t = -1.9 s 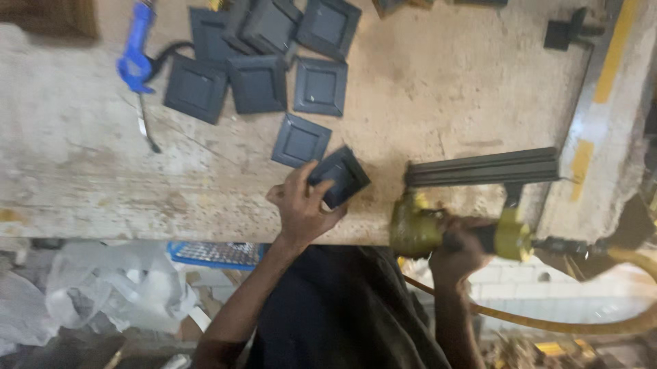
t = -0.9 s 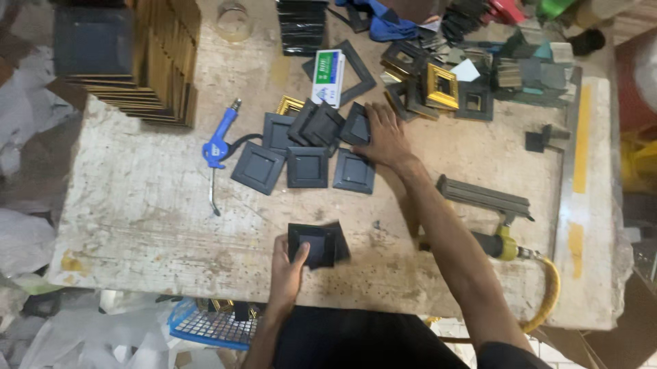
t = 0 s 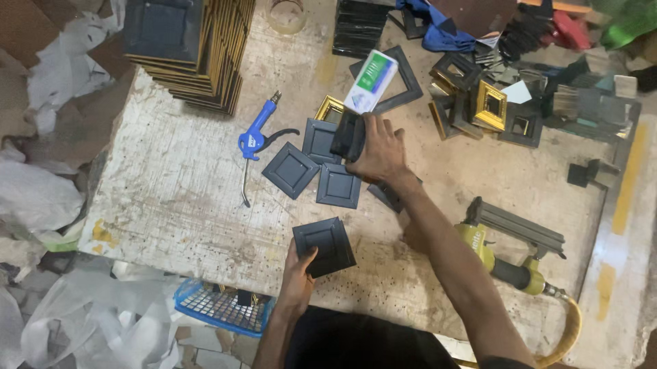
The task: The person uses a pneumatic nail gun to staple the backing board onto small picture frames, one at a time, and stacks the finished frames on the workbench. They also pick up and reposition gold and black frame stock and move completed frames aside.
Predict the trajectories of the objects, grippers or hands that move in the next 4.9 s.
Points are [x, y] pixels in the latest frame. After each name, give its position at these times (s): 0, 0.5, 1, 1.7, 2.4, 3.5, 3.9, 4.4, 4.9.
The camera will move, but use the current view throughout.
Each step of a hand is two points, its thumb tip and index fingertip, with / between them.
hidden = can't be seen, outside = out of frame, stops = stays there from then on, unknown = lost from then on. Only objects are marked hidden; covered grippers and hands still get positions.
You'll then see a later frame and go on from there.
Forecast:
small black-backed picture frame: [322, 247] [313, 253] [313, 248] [300, 254] [297, 257] [295, 269] [263, 278] [284, 292] [279, 279]
small black-backed picture frame: [389, 193] [389, 193] [397, 193] [303, 272] hidden hidden hidden hidden hidden
small black-backed picture frame: [338, 187] [338, 187] [338, 187] [334, 189] [304, 275] hidden hidden hidden hidden
small black-backed picture frame: [291, 170] [291, 170] [291, 170] [291, 170] [291, 170] [302, 216] [306, 170] [339, 118] [293, 275]
small black-backed picture frame: [322, 140] [322, 140] [322, 140] [322, 140] [322, 140] [322, 140] [322, 140] [330, 126] [267, 288]
small black-backed picture frame: [353, 137] [327, 254] [317, 267] hidden hidden hidden hidden hidden hidden
small pile of black frames: [344, 135] [324, 254] [323, 260] hidden hidden hidden hidden hidden hidden
small gold picture frame: [332, 112] [332, 112] [332, 112] [332, 112] [332, 112] [332, 112] [332, 112] [323, 134] [251, 294]
left hand: [315, 248]/[310, 230] [307, 261]/[310, 230] [313, 271]/[297, 233] [303, 276]/[285, 239] [296, 285]/[278, 243] [294, 298]/[272, 260] [272, 313]/[250, 294] [284, 322]/[256, 281] [286, 307]/[255, 267]
right hand: [346, 163]/[365, 111] [339, 288]/[322, 231] [372, 203]/[405, 160] [327, 218]/[331, 165] [292, 258]/[278, 203] [307, 241]/[290, 200] [314, 197]/[298, 147] [335, 150]/[331, 104] [314, 301]/[266, 245]

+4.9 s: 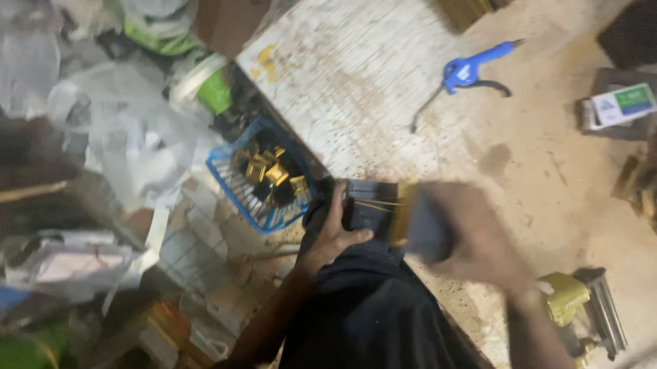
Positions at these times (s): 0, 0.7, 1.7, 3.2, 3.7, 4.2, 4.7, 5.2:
small black-backed picture frame: [370, 208] [371, 258] [431, 199] [273, 218] [279, 200] [276, 183] [276, 183] hidden
small black-backed picture frame: [429, 221] [402, 314] hidden hidden hidden hidden hidden hidden
small black-backed picture frame: [419, 220] [407, 307] hidden hidden hidden hidden hidden hidden
small gold picture frame: [402, 215] [412, 285] hidden hidden hidden hidden hidden hidden
left hand: [367, 236]/[348, 183] [376, 300]/[377, 245] [452, 264]/[480, 230] [239, 225]/[242, 206] [249, 185]/[241, 188] [241, 176]/[232, 170] [253, 204]/[252, 202] [254, 120]/[231, 107]
right hand: [430, 255]/[434, 181] [403, 318]/[433, 264] [455, 237]/[482, 196] [363, 147]/[371, 127] unknown

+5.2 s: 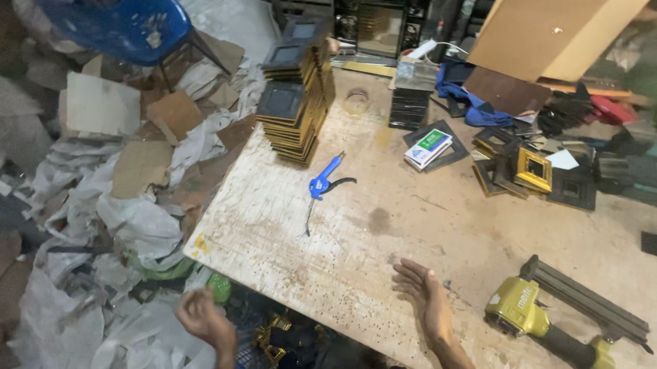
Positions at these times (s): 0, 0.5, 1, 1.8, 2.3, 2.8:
stack of gold-edged black frames: [284, 113] [284, 113] [287, 116] [377, 244] [389, 269] [375, 287]
left hand: [203, 290]/[186, 289] [260, 117]/[249, 109] [283, 119]/[295, 124] [367, 292]/[352, 228] [386, 310]/[397, 286] [344, 289]/[346, 277]
right hand: [432, 271]/[403, 264] [334, 134]/[342, 139] [293, 119]/[281, 130] [367, 299]/[401, 231] [380, 312]/[378, 265] [386, 301]/[400, 282]

